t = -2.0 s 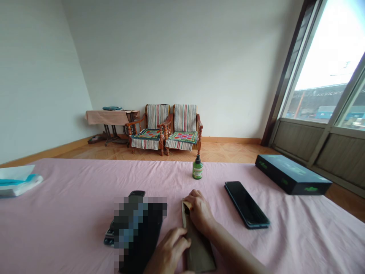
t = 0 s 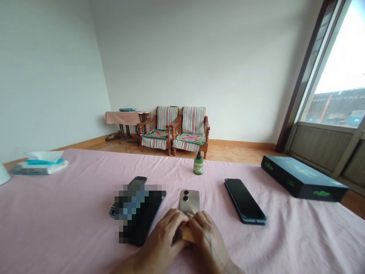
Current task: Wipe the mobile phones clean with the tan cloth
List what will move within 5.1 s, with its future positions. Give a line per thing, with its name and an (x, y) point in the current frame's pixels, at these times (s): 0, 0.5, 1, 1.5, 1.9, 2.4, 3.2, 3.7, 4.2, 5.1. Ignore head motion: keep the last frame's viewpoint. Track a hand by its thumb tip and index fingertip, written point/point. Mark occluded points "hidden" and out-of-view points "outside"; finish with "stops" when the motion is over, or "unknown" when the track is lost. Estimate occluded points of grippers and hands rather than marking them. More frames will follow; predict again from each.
tan cloth: (187, 234) (184, 235) (184, 232) (191, 227) (192, 228) (190, 219) (193, 216) (193, 209) (200, 201) (201, 207)
left hand: (181, 240)/(190, 229) (172, 250)/(193, 225) (187, 235)/(197, 233) (188, 225)/(196, 229) (185, 229)/(198, 228) (184, 222)/(197, 218) (187, 218)/(199, 211) (186, 212)/(197, 210) (195, 205)/(203, 201) (196, 211)/(205, 208)
right hand: (190, 233)/(183, 231) (194, 231)/(186, 232) (200, 233)/(191, 230) (217, 233)/(205, 228) (217, 234)/(205, 230) (216, 233)/(204, 230) (218, 237)/(205, 233) stops

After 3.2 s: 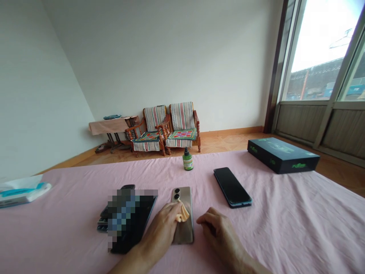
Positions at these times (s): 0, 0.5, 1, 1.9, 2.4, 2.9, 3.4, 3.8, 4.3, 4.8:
tan cloth: (182, 214) (183, 207) (190, 197) (191, 203) (177, 206) (184, 196) (182, 194) (186, 195) (183, 202) (184, 202)
left hand: (177, 216)/(188, 208) (176, 211)/(187, 207) (185, 201)/(193, 196) (186, 208)/(195, 203) (171, 209)/(180, 202) (179, 196)/(185, 202) (178, 194)/(182, 200) (182, 194)/(188, 198) (179, 204)/(186, 208) (179, 203)/(186, 206)

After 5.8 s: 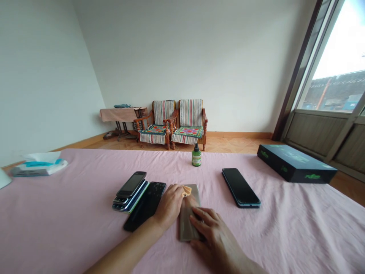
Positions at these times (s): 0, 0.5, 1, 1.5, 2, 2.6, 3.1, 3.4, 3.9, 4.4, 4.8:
tan cloth: (186, 191) (184, 235) (194, 228) (199, 227) (201, 190) (198, 230) (192, 191) (187, 192) (190, 189) (192, 189) (190, 192)
left hand: (183, 194)/(190, 196) (179, 242)/(190, 247) (193, 236)/(204, 231) (196, 237)/(209, 224) (199, 198)/(205, 192) (194, 245)/(211, 231) (188, 200)/(196, 190) (183, 198)/(192, 193) (185, 192)/(192, 193) (185, 189)/(189, 195) (188, 190)/(192, 195)
right hand: (195, 244)/(187, 218) (196, 237)/(189, 215) (203, 240)/(194, 207) (205, 235)/(200, 204) (204, 233)/(199, 198) (210, 222)/(201, 201) (209, 223)/(197, 208) (211, 229)/(196, 211) stops

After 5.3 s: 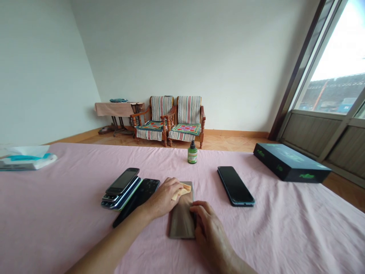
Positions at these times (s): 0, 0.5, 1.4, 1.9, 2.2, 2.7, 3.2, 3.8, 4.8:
tan cloth: (182, 191) (177, 201) (178, 195) (181, 196) (181, 196) (181, 195) (181, 194) (178, 199) (178, 193)
left hand: (180, 194)/(190, 192) (167, 206)/(179, 206) (173, 196)/(182, 198) (178, 194)/(184, 199) (179, 194)/(183, 200) (180, 193)/(182, 202) (179, 192)/(182, 198) (174, 196)/(178, 204) (172, 192)/(183, 191)
right hand: (203, 228)/(189, 212) (204, 230)/(188, 214) (203, 229)/(188, 214) (204, 231)/(188, 214) (203, 229)/(188, 213) (204, 231)/(188, 214) (203, 229)/(188, 214) (204, 231)/(188, 214) (186, 242)/(173, 223)

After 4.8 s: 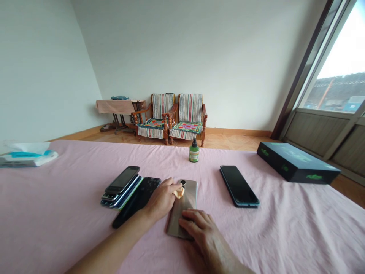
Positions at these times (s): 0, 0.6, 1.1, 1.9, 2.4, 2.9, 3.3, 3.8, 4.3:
tan cloth: (179, 193) (178, 190) (181, 187) (180, 185) (181, 187) (185, 190) (187, 191) (187, 185) (181, 186)
left hand: (174, 192)/(185, 190) (173, 190)/(179, 192) (178, 189)/(184, 193) (177, 185)/(183, 189) (176, 188)/(186, 188) (179, 189)/(188, 189) (180, 190)/(189, 189) (183, 185)/(187, 187) (176, 186)/(183, 186)

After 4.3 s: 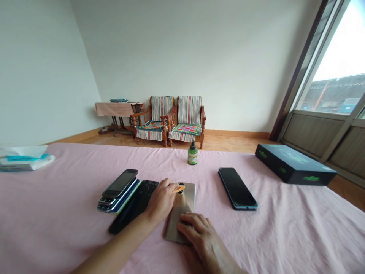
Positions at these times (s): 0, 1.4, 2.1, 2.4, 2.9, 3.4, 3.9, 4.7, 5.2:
tan cloth: (179, 189) (185, 193) (188, 188) (184, 185) (197, 194) (178, 210) (169, 201) (163, 203) (161, 201)
gold smartphone: (181, 211) (181, 212) (181, 212) (182, 213) (181, 212) (183, 212) (180, 212) (181, 211) (188, 200)
left hand: (174, 189)/(182, 189) (181, 191)/(187, 192) (185, 190)/(189, 190) (180, 187)/(183, 189) (194, 195)/(199, 196) (177, 214)/(187, 205) (170, 201)/(177, 201) (165, 198)/(173, 201) (161, 196)/(167, 199)
right hand: (185, 247)/(174, 229) (187, 248)/(174, 230) (186, 249)/(174, 231) (187, 249)/(174, 231) (184, 241)/(176, 232) (188, 242)/(180, 235) (183, 244)/(183, 215) (167, 236)/(175, 223) (193, 226)/(187, 213)

